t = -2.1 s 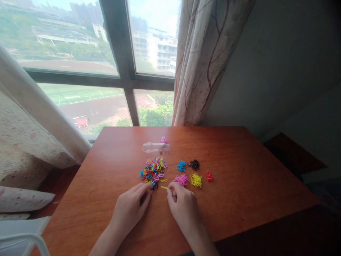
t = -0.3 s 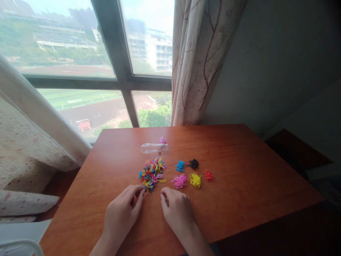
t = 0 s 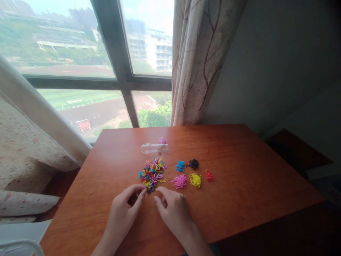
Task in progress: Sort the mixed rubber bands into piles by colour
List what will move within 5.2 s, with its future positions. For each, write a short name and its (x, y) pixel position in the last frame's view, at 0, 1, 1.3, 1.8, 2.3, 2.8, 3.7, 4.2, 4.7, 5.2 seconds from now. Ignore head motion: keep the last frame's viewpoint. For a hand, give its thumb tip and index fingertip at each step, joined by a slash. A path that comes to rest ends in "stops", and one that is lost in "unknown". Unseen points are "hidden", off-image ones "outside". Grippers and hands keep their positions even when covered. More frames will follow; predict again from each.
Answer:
black rubber band: (148, 191) (158, 183) (158, 186) (162, 174) (196, 161) hidden hidden hidden hidden hidden
black rubber band: hidden (159, 186) (159, 189) (161, 197) (161, 204) (178, 189) (198, 163) hidden hidden hidden
left hand: (146, 192)/(146, 192) (157, 185)/(157, 186) (156, 187)/(156, 188) (161, 177)/(162, 180) (193, 161)/(194, 162) (175, 164)/(177, 165) (143, 191)/(146, 190) (144, 192)/(147, 191) (144, 192)/(147, 190) (148, 196)/(148, 196)
right hand: (158, 199)/(155, 194) (163, 193)/(161, 187) (162, 195)/(159, 189) (163, 200)/(160, 201) (164, 209)/(161, 211) (179, 193)/(176, 195) (201, 165)/(200, 165) (203, 168)/(200, 168) (197, 169)/(195, 169) (166, 197)/(163, 201)

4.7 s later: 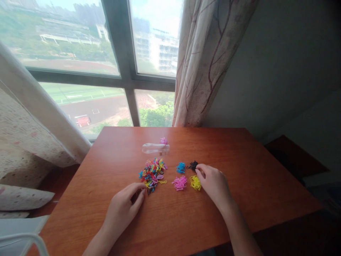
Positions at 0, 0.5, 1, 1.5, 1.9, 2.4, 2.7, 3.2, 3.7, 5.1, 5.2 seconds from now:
black rubber band: hidden (152, 191) (152, 191) (153, 189) (193, 163) hidden hidden hidden hidden hidden hidden
yellow rubber band: (163, 182) (163, 182) (163, 182) (163, 182) (163, 182) (163, 182) (163, 182) (161, 183) (189, 187) hidden hidden
left hand: (144, 192)/(147, 190) (148, 196)/(148, 196) (146, 194)/(148, 194) (151, 189)/(153, 190) (190, 166)/(191, 166) (183, 164)/(185, 163) (155, 176)/(157, 176) (147, 190)/(149, 189) (147, 190)/(150, 189) (140, 182)/(142, 175) (141, 183)/(144, 177)
right hand: (198, 171)/(196, 171) (165, 198)/(163, 202) (165, 197)/(162, 201) (165, 197)/(162, 201) (166, 198)/(163, 201) (166, 198)/(162, 201) (166, 195)/(164, 185) (168, 189)/(166, 190) (192, 190)/(188, 194) (167, 198)/(163, 192) (164, 196)/(162, 187)

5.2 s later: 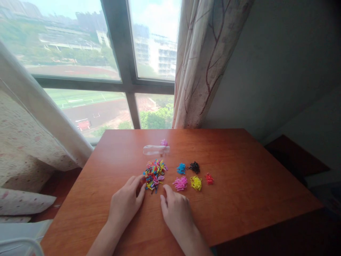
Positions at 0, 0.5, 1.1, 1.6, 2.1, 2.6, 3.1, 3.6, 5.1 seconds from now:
pink rubber band: hidden (156, 184) (154, 189) (184, 186) hidden hidden hidden hidden hidden
left hand: (143, 184)/(145, 178) (145, 189)/(148, 189) (150, 193)/(152, 185) (147, 193)/(152, 189) (148, 193)/(153, 190) (147, 192)/(152, 190) (148, 192)/(152, 185) (147, 191)/(149, 192) (149, 194)/(153, 193)
right hand: (165, 197)/(163, 188) (161, 186)/(158, 187) (158, 191)/(154, 191) (189, 188)/(187, 190) (189, 190)/(186, 189) (169, 196)/(166, 191) (161, 194)/(158, 191) (160, 195)/(156, 192) (162, 193)/(158, 195)

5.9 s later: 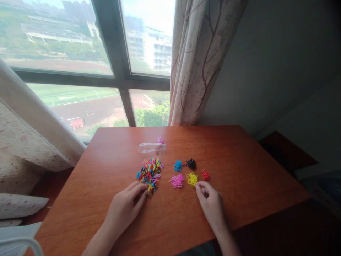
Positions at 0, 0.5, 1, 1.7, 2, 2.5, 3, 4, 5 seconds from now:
black rubber band: hidden hidden hidden hidden (147, 188) (187, 163) hidden hidden hidden
black rubber band: hidden hidden hidden hidden (155, 192) (161, 202) (168, 197) (192, 165) hidden
left hand: (146, 192)/(149, 191) (145, 193)/(149, 190) (144, 195)/(148, 194) (143, 195)/(147, 196) (144, 191)/(146, 194) (182, 164)/(185, 165) (183, 160)/(185, 160) (141, 190)/(143, 189) (134, 181)/(135, 174)
right hand: (197, 185)/(196, 188) (197, 187)/(196, 191) (164, 197)/(160, 199) (161, 192)/(158, 193) (161, 195)/(158, 197) (168, 208)/(165, 210) (174, 202)/(171, 205) (194, 167)/(193, 170) (163, 198)/(161, 203)

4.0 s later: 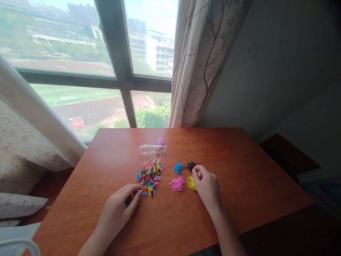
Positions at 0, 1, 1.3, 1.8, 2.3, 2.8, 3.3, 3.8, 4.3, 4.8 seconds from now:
blue rubber band: hidden (139, 177) (139, 177) (144, 185) (157, 196) (156, 198) (157, 199) (158, 198) (158, 198) (178, 172)
blue rubber band: hidden hidden hidden (145, 185) (155, 192) (152, 191) hidden hidden hidden (154, 193)
left hand: (141, 193)/(143, 191) (135, 183)/(135, 176) (136, 179)/(137, 179) (143, 189)/(143, 190) (152, 198)/(154, 200) (149, 196)/(152, 196) (147, 198)/(153, 191) (149, 201)/(156, 201) (149, 201)/(156, 201) (147, 199)/(153, 198)
right hand: (195, 170)/(193, 173) (163, 201)/(161, 206) (163, 201)/(161, 205) (162, 202)/(159, 204) (162, 200)/(159, 198) (162, 201)/(160, 200) (164, 201)/(160, 201) (164, 201)/(160, 201) (162, 200)/(159, 201) (179, 175)/(178, 177)

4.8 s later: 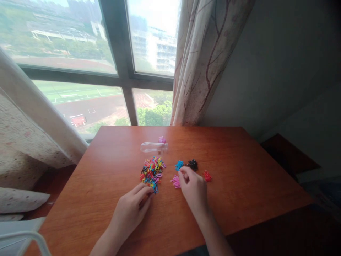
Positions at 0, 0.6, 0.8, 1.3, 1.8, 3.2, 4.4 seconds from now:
blue rubber band: (156, 190) (156, 191) (160, 187) (180, 163) hidden hidden hidden
blue rubber band: hidden hidden hidden hidden hidden (155, 191) (181, 165)
left hand: (149, 196)/(154, 194) (149, 195)/(154, 196) (155, 189)/(157, 190) (178, 164)/(178, 166) (162, 170)/(163, 168) (145, 196)/(151, 190) (145, 196)/(151, 195)
right hand: (180, 173)/(179, 174) (182, 175)/(180, 174) (172, 194)/(168, 194) (167, 205)/(162, 204) (167, 205)/(162, 205) (160, 193)/(157, 193) (183, 167)/(182, 167)

